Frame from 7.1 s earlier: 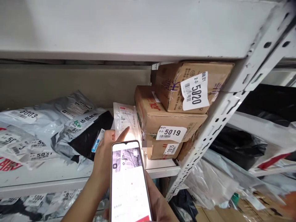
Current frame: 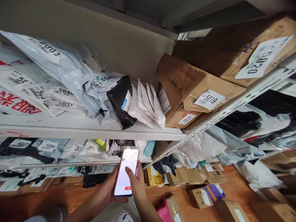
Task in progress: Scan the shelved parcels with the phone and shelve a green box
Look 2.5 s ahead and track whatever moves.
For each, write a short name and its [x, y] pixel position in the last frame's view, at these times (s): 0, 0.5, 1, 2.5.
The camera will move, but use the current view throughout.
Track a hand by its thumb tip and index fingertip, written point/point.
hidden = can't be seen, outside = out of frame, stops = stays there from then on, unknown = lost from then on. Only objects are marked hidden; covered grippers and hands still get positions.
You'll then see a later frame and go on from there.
smartphone: [126, 173] [122, 175] [123, 177] [145, 179]
small black plastic parcel: [118, 147] [118, 147] [118, 147] [128, 145]
left hand: [120, 169]/[125, 163] [118, 170]/[121, 164] [113, 193]/[118, 164] [123, 145]/[118, 137]
right hand: [126, 167]/[129, 161] [128, 180]/[128, 165] [130, 187]/[129, 165] [151, 187]/[150, 169]

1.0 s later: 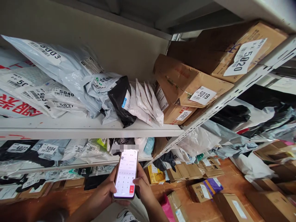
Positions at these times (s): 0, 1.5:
smartphone: [126, 173] [147, 175]
small black plastic parcel: [116, 146] [128, 143]
left hand: [117, 189]/[120, 163] [124, 144]/[119, 136]
right hand: [134, 182]/[131, 162] [153, 181]/[152, 165]

